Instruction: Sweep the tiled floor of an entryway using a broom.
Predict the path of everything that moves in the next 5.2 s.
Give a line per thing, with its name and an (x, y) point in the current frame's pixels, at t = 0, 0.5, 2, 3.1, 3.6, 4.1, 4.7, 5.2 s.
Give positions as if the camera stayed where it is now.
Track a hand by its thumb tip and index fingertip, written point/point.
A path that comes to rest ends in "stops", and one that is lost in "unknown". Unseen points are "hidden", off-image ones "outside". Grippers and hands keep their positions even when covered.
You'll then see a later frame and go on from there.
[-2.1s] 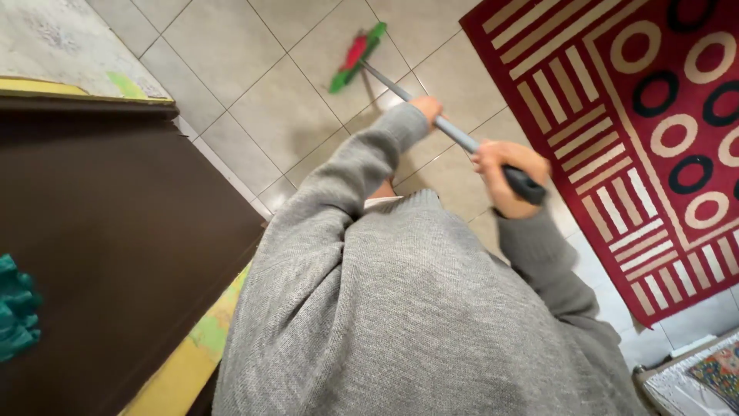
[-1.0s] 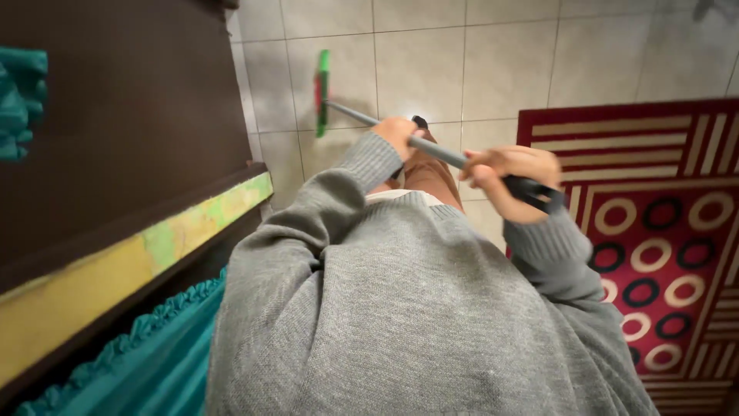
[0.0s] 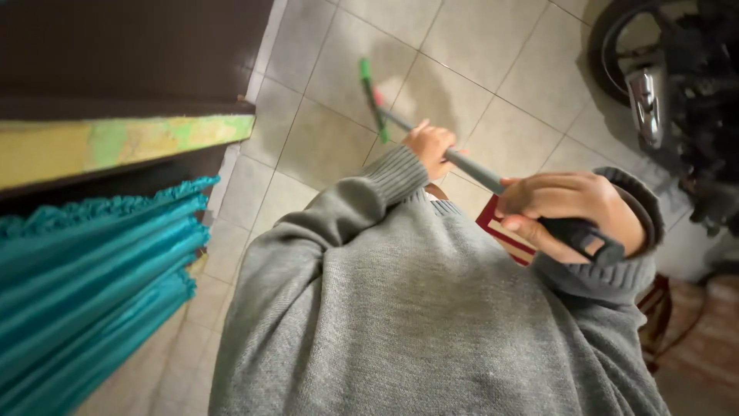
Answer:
green and red broom with grey handle: (455, 158) (384, 161) outside outside outside outside outside outside
left hand: (467, 152)/(448, 156) (384, 150)/(378, 160) (417, 16)/(416, 17) (383, 9)/(378, 22) outside outside outside outside
right hand: (506, 226)/(508, 221) (408, 182)/(411, 183) outside outside outside outside outside outside

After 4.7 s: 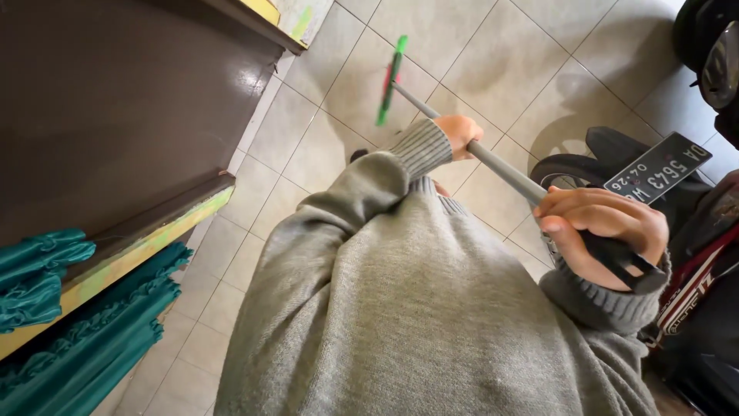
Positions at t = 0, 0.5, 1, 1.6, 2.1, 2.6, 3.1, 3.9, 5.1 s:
green and red broom with grey handle: (477, 150) (430, 104) (506, 144) (453, 126) (527, 90) (426, 63) outside outside outside
left hand: (474, 153)/(466, 149) (423, 104)/(421, 99) (489, 155)/(491, 142) (448, 123)/(433, 129) (528, 93)/(504, 99) (424, 73)/(410, 89) outside outside/(430, 11) outside
right hand: (541, 217)/(552, 236) (470, 139)/(472, 156) (573, 204)/(586, 223) (508, 155)/(513, 165) (572, 164)/(592, 180) (480, 28)/(489, 41) outside outside outside

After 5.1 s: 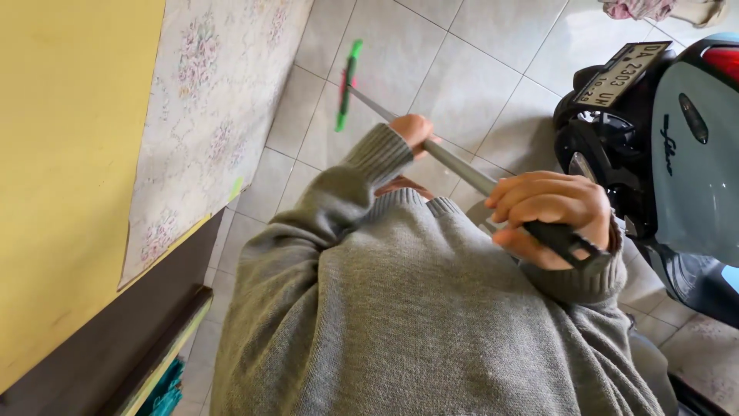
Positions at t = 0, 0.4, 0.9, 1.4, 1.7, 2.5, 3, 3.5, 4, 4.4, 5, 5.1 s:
green and red broom with grey handle: (433, 148) (416, 112) (491, 120) (419, 47) (469, 75) (428, 15) outside outside outside outside outside outside
left hand: (437, 141)/(419, 146) (415, 104)/(401, 107) (490, 121)/(475, 122) (419, 60)/(408, 58) (470, 104)/(459, 101) (422, 51)/(417, 55) (461, 10)/(441, 20) (374, 30)/(364, 44) outside outside outside outside
right hand: (494, 239)/(508, 226) (457, 160)/(461, 165) (543, 183)/(560, 190) (452, 64)/(461, 78) (500, 52)/(513, 80) outside/(463, 9) outside outside outside outside outside outside

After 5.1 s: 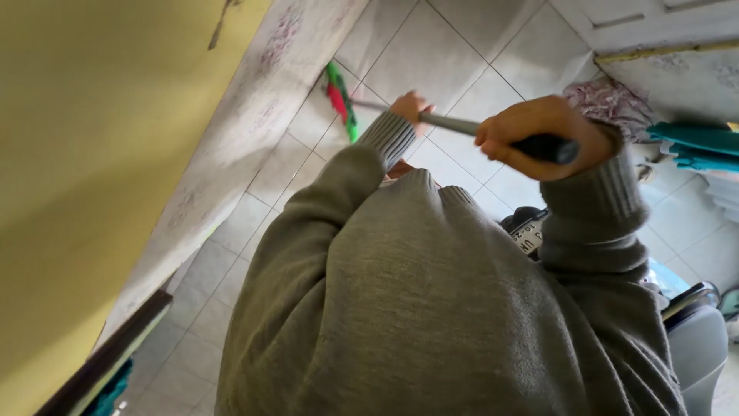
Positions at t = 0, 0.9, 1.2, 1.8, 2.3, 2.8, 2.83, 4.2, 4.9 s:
green and red broom with grey handle: (431, 118) (538, 128) (509, 68) (540, 107) (509, 41) (555, 119) (557, 116) (505, 79) (462, 220)
left hand: (434, 105)/(424, 120) (527, 122)/(506, 128) (491, 64)/(475, 71) (516, 123)/(500, 121) (481, 58)/(471, 56) (520, 137)/(502, 131) (521, 132)/(502, 127) (470, 84)/(468, 70) (420, 203)/(426, 191)
right hand: (486, 155)/(478, 151) (629, 197)/(619, 205) (575, 130)/(568, 143) (645, 150)/(637, 166) (584, 59)/(573, 77) (640, 175)/(627, 185) (638, 178)/(623, 187) (560, 113)/(543, 126) (492, 328)/(474, 338)

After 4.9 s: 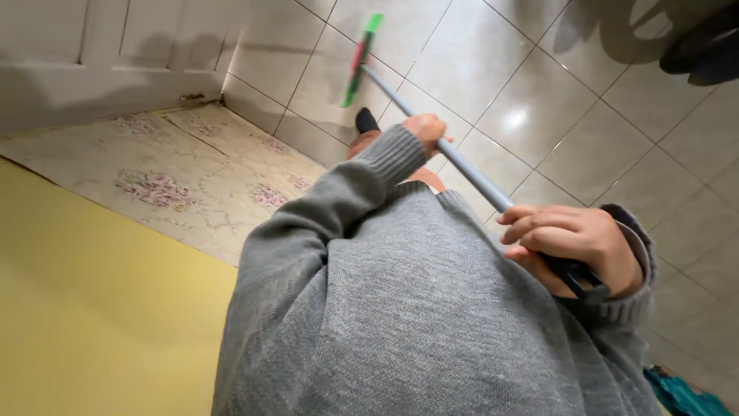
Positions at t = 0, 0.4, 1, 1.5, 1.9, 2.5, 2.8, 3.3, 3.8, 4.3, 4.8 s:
green and red broom with grey handle: (447, 149) (400, 145) (507, 206) (379, 173) (481, 190) (389, 188) (444, 189) (446, 160) (345, 100) (389, 99) (340, 67)
left hand: (451, 145)/(439, 138) (399, 134)/(387, 135) (504, 198)/(487, 189) (363, 167)/(362, 159) (482, 177)/(472, 175) (383, 167)/(374, 172) (435, 176)/(434, 176) (455, 136)/(440, 141) (360, 91)/(356, 95) (416, 113)/(411, 106) (367, 74)/(356, 72)
right hand: (505, 248)/(519, 262) (446, 217)/(445, 214) (565, 323)/(570, 326) (429, 231)/(433, 233) (515, 273)/(518, 279) (440, 260)/(440, 256) (492, 267)/(487, 253) (483, 285)/(502, 284) (359, 146)/(357, 142) (347, 160)/(357, 171) (315, 91)/(318, 94)

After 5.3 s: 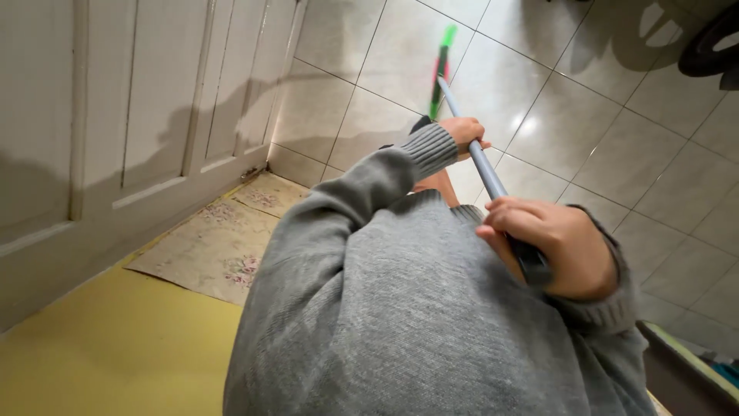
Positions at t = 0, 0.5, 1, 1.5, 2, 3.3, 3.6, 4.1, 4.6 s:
green and red broom with grey handle: (477, 151) (426, 86) (570, 70) (527, 33) outside outside outside (541, 82) (535, 49)
left hand: (489, 144)/(474, 145) (423, 86)/(409, 84) (560, 91)/(537, 92) (501, 60)/(494, 65) (560, 56)/(538, 54) outside outside (493, 120)/(496, 118) (467, 90)/(464, 78)
right hand: (480, 233)/(491, 238) (478, 114)/(476, 114) (655, 90)/(658, 100) (635, 14)/(630, 29) outside outside outside (658, 10)/(650, 37) (727, 44)/(695, 69)

